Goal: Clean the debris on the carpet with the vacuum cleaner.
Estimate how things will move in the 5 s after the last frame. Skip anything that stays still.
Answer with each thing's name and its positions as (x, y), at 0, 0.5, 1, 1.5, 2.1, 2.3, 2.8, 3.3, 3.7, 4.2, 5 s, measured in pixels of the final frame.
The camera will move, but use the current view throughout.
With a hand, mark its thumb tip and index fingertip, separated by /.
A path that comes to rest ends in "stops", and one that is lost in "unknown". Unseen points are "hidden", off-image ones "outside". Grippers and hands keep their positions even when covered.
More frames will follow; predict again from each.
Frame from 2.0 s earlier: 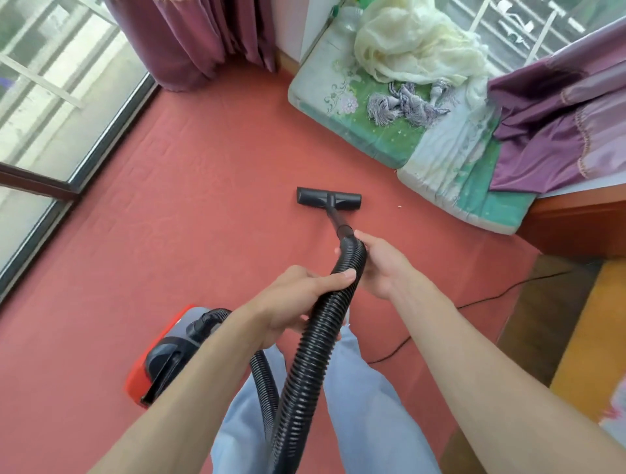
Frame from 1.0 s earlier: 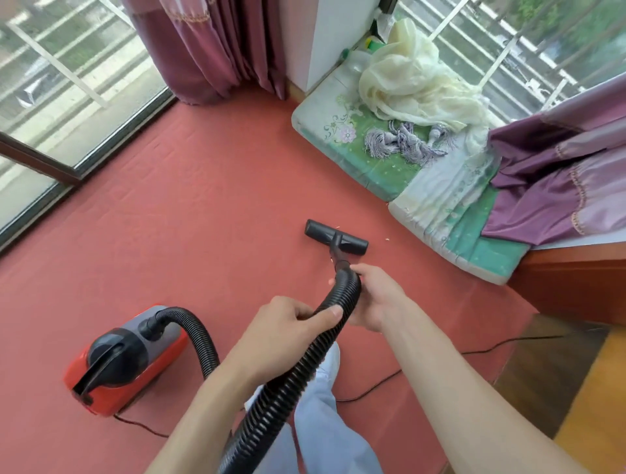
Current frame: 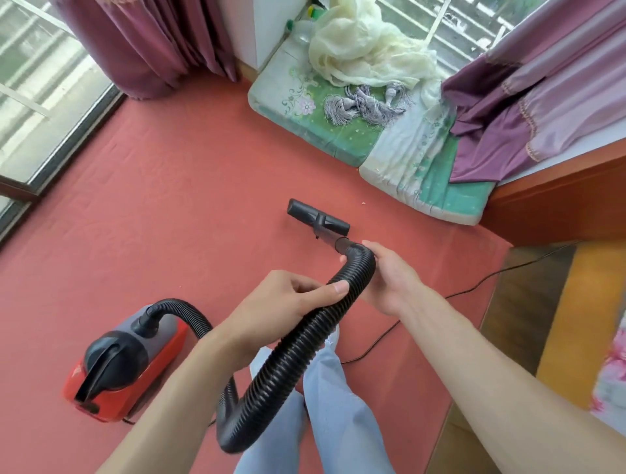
black vacuum hose with wand and nozzle: (359, 260) (442, 358) outside outside (410, 448) (412, 435) (412, 452) (446, 437) (360, 403) (292, 402) (326, 374)
red canister vacuum body: (125, 362) (125, 362) outside (161, 373) stops
left hand: (353, 285)/(336, 318) (433, 422)/(406, 446) outside outside outside outside outside outside outside outside (322, 440)/(316, 454)
right hand: (356, 246)/(348, 253) (429, 330)/(412, 332) (589, 442)/(569, 444) (556, 418)/(530, 400) (399, 405)/(390, 406) (401, 395)/(392, 397) (398, 413)/(386, 414) (412, 379)/(408, 383) (333, 337)/(339, 329) (287, 348)/(294, 351) (319, 340)/(322, 341)

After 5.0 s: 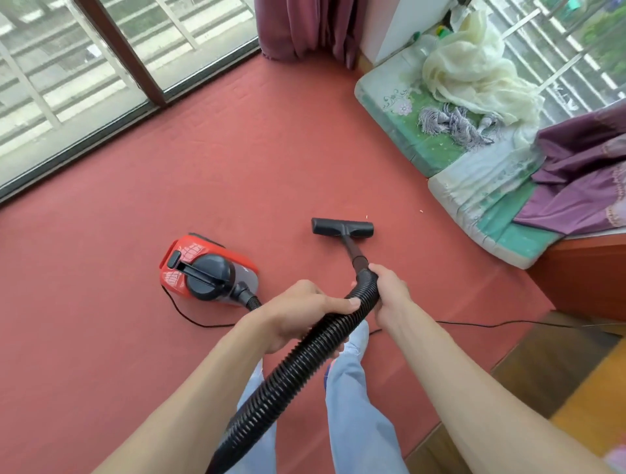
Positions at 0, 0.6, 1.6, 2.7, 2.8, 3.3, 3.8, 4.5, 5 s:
black vacuum hose with wand and nozzle: (366, 286) (385, 275) (404, 272) (469, 244) (465, 247) (461, 240) (453, 244) (471, 234) (513, 341)
left hand: (360, 307)/(344, 328) (380, 304)/(370, 322) (399, 292)/(388, 306) (465, 249)/(447, 259) (466, 246)/(441, 256) (469, 245)/(448, 256) (471, 253)/(449, 261) (486, 239)/(463, 249) (525, 359)/(512, 360)
right hand: (363, 270)/(362, 276) (383, 256)/(373, 265) (408, 258)/(393, 266) (468, 235)/(450, 236) (463, 242)/(448, 242) (455, 233)/(441, 235) (445, 242)/(433, 240) (464, 227)/(447, 226) (498, 323)/(481, 316)

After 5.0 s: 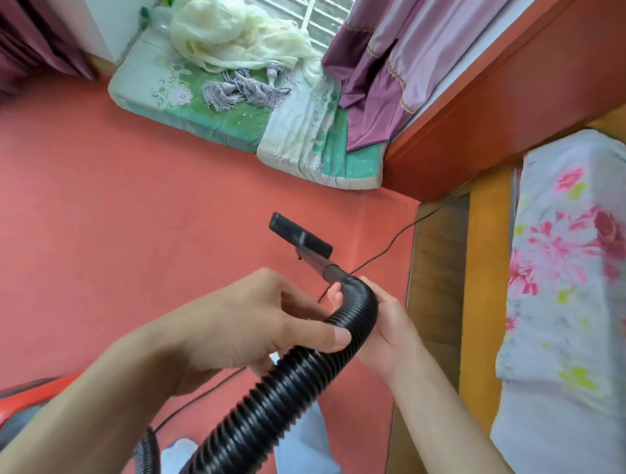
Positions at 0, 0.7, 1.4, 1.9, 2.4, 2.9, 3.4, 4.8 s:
black vacuum hose with wand and nozzle: (358, 301) (447, 420) (471, 299) (447, 253) (429, 263) (453, 275) (462, 275) (441, 263)
left hand: (353, 343)/(350, 346) outside (480, 338)/(480, 347) (461, 288)/(465, 281) (444, 300)/(449, 306) (458, 315)/(463, 321) (470, 321)/(474, 319) (459, 293)/(460, 303)
right hand: (350, 278)/(332, 282) (433, 381)/(423, 389) (456, 278)/(444, 283) (438, 238)/(431, 244) (419, 252)/(414, 258) (445, 261)/(433, 267) (451, 260)/(442, 265) (431, 253)/(426, 255)

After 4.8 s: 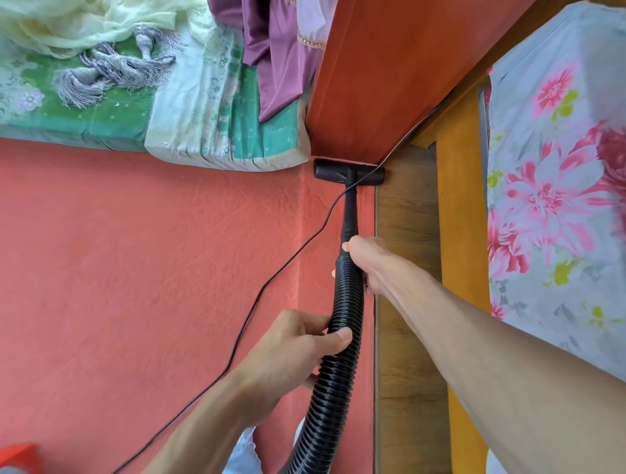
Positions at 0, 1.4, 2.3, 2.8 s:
black vacuum hose with wand and nozzle: (348, 270) (374, 449) outside outside
left hand: (351, 332)/(360, 347) outside unknown
right hand: (347, 251)/(345, 252) (358, 389)/(353, 400) outside outside

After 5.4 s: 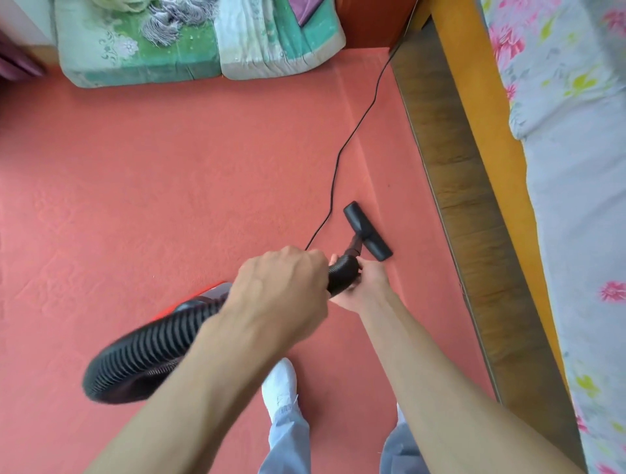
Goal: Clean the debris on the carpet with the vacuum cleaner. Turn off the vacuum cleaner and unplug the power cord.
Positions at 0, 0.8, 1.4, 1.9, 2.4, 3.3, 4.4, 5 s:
black vacuum hose with wand and nozzle: (342, 272) (338, 277) (357, 291) (418, 276) (442, 383) (365, 411) (370, 391) (370, 391)
left hand: (314, 277)/(304, 280) (307, 261)/(298, 261) (348, 310)/(325, 313) (530, 427)/(480, 456) outside outside/(341, 463) unknown
right hand: (349, 260)/(335, 258) (349, 272)/(342, 266) (361, 279)/(356, 275) (409, 246)/(392, 269) (437, 365)/(427, 369) (366, 403)/(366, 397) unknown

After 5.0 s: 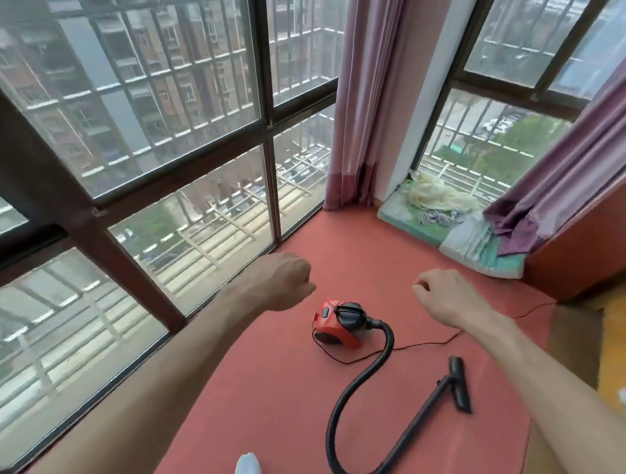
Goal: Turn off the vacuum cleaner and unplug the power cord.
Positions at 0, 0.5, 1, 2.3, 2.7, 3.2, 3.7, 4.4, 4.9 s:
left hand: (312, 279)/(296, 280) (287, 225)/(279, 227) (306, 195)/(301, 198) (326, 315)/(331, 305) (319, 327)/(327, 319) (328, 288)/(327, 294) (358, 223)/(353, 227) (389, 188)/(385, 191) (388, 346)/(389, 338)
right hand: (420, 287)/(419, 299) (366, 247)/(362, 254) (359, 212)/(356, 221) (339, 310)/(346, 314) (340, 311)/(346, 315) (346, 300)/(349, 298) (393, 243)/(394, 252) (406, 214)/(405, 227) (418, 447)/(409, 466)

